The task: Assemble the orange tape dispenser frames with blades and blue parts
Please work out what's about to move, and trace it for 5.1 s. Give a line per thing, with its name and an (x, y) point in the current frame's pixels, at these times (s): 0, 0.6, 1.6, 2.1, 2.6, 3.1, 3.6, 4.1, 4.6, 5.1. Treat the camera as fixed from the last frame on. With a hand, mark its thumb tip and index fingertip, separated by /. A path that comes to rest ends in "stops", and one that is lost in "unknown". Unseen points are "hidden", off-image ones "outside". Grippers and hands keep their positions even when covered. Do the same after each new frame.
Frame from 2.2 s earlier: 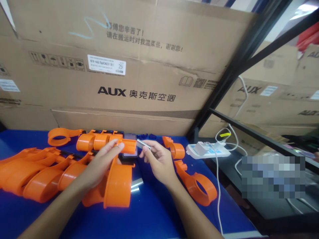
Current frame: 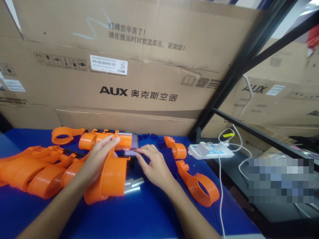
orange tape dispenser frame: (115, 170) (125, 174) (126, 185) (117, 179) (115, 177) (114, 175) (115, 176) (116, 177) (121, 182) (116, 185)
silver metal blade: (125, 134) (126, 138) (130, 145) hidden hidden hidden hidden hidden hidden (127, 143)
black plastic roller: hidden (140, 164) (134, 151) (123, 143) (124, 143) (124, 143) (126, 143) (127, 144) (127, 146) (125, 147)
small blue plastic clip: hidden hidden hidden hidden hidden (143, 151) (147, 143) (143, 147) (139, 146) (137, 151)
left hand: (121, 137)/(123, 141) (126, 144)/(125, 139) (131, 154)/(132, 149) (123, 139)/(123, 143) unknown
right hand: (137, 154)/(133, 151) (138, 162)/(139, 161) (139, 155)/(134, 148) (144, 150)/(142, 140) (143, 153)/(142, 149) (142, 152)/(143, 149) (144, 144)/(147, 142) (143, 147)/(142, 145) (140, 148)/(139, 145) (139, 155)/(141, 156)

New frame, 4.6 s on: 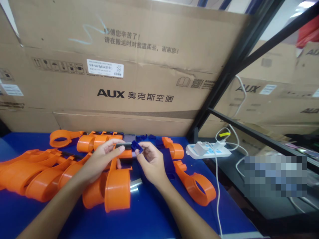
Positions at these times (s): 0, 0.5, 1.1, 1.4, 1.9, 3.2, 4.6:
orange tape dispenser frame: (118, 183) (113, 185) (113, 187) (116, 187) (119, 185) (117, 205) (128, 186)
black plastic roller: (124, 147) (122, 148) (121, 149) (122, 149) (122, 148) (131, 162) hidden
small blue plastic clip: (136, 147) (134, 152) (130, 153) (131, 152) (130, 150) (138, 169) (135, 152)
left hand: (125, 147)/(127, 142) (124, 151)/(123, 146) (123, 152)/(122, 147) (124, 152)/(123, 147) (124, 153)/(123, 144) (134, 169)/(135, 142) (137, 152)/(136, 153)
right hand: (136, 149)/(136, 146) (135, 155)/(138, 157) (131, 158)/(133, 151) (132, 157)/(133, 153) (134, 157)/(131, 147) (141, 159)/(130, 148) (139, 148)/(138, 142)

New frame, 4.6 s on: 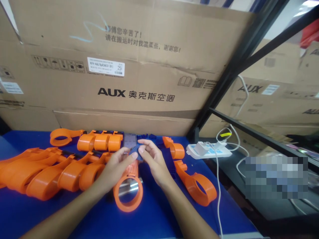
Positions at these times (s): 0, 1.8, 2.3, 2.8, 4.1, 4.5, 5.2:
orange tape dispenser frame: (128, 186) (128, 181) (128, 175) (129, 174) (130, 161) (123, 149) (122, 149)
small blue plastic clip: (136, 152) (123, 147) (121, 145) (120, 145) (120, 152) hidden hidden
blue plastic side plate: hidden (154, 152) (141, 148) (134, 149) (137, 153) (136, 157) (134, 157)
left hand: (138, 152)/(137, 152) (124, 146)/(128, 154) (122, 145)/(129, 153) (119, 146)/(127, 147) (121, 151)/(119, 138) (127, 154)/(118, 140) (124, 151)/(116, 140)
right hand: (140, 147)/(139, 141) (160, 152)/(157, 146) (144, 149)/(143, 148) (134, 155)/(133, 147) (135, 161)/(134, 143) (132, 164)/(132, 146) (132, 165)/(133, 144)

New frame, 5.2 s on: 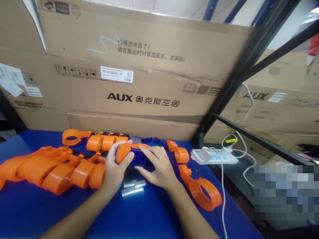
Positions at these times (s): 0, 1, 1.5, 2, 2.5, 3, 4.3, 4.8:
orange tape dispenser frame: (129, 150) (144, 151) (155, 142) (149, 145) (126, 166) (113, 172) (111, 184) (111, 184)
orange tape dispenser frame: (98, 174) (98, 174) (103, 172) (100, 176) (81, 155) (90, 156) (141, 173) (142, 175)
blue plastic side plate: (141, 159) (134, 146) hidden hidden hidden hidden hidden hidden
left hand: (131, 152)/(124, 142) (123, 146)/(128, 143) (110, 180)/(118, 157) (98, 188)/(104, 161) (78, 161)/(74, 138) (93, 162)/(86, 140) (136, 188)/(151, 161) (145, 153)/(146, 148)
right hand: (138, 166)/(140, 146) (149, 153)/(144, 148) (161, 140)/(151, 142) (154, 146)/(149, 148) (125, 168)/(125, 175) (113, 174)/(111, 188) (151, 145)/(148, 143) (155, 142)/(148, 141)

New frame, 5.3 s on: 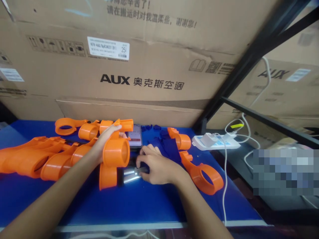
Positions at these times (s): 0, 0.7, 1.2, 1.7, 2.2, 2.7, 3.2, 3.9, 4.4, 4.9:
orange tape dispenser frame: (117, 147) (121, 156) (130, 165) (122, 165) (123, 165) (123, 165) (126, 165) (122, 167) (116, 157) (121, 157)
silver metal blade: (132, 171) (146, 137) (148, 136) (146, 133) (145, 135) (145, 135) (141, 131) (134, 131) (125, 125) (126, 125)
left hand: (123, 126)/(123, 134) (126, 128)/(127, 127) (132, 137)/(132, 133) (128, 133)/(129, 135) (127, 132)/(129, 133) (128, 133)/(131, 134) (129, 133)/(132, 131) (128, 133)/(133, 130) (121, 125)/(125, 131) (123, 127)/(125, 130)
right hand: (143, 172)/(140, 169) (149, 138)/(149, 144) (152, 131)/(152, 137) (149, 133)/(147, 133) (149, 134)/(146, 132) (149, 135)/(146, 132) (150, 134)/(147, 129) (145, 139)/(141, 132) (138, 149)/(135, 148) (138, 159)/(137, 156)

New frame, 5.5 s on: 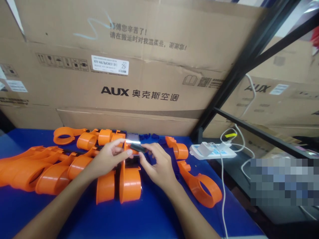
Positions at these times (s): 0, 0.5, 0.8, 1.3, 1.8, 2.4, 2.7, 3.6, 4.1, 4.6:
orange tape dispenser frame: (130, 178) (129, 182) (124, 184) (118, 171) (119, 172) (119, 172) (119, 172) (122, 175) (121, 183) (127, 184)
silver metal blade: (133, 141) (133, 144) (128, 146) (123, 136) (124, 137) (124, 137) (124, 137) (127, 140) (129, 144) (128, 145)
black plastic roller: (139, 149) (136, 150) (132, 152) (124, 141) (125, 142) (125, 142) (125, 142) (128, 145) (129, 150) (127, 149)
small blue plastic clip: hidden hidden hidden hidden hidden hidden (154, 149) (144, 144) (144, 147) (139, 150)
left hand: (131, 151)/(132, 144) (133, 156)/(135, 148) (132, 152)/(134, 149) (121, 137)/(122, 141) (123, 139)/(124, 140) (123, 139)/(124, 141) (123, 139)/(124, 141) (126, 141)/(128, 145) (131, 150)/(131, 148) (131, 155)/(131, 148)
right hand: (142, 153)/(140, 147) (140, 155)/(137, 147) (136, 159)/(132, 149) (153, 150)/(158, 142) (149, 155)/(147, 149) (155, 151)/(152, 150) (154, 152)/(152, 151) (146, 144)/(147, 141) (144, 147)/(146, 146) (139, 152)/(143, 153)

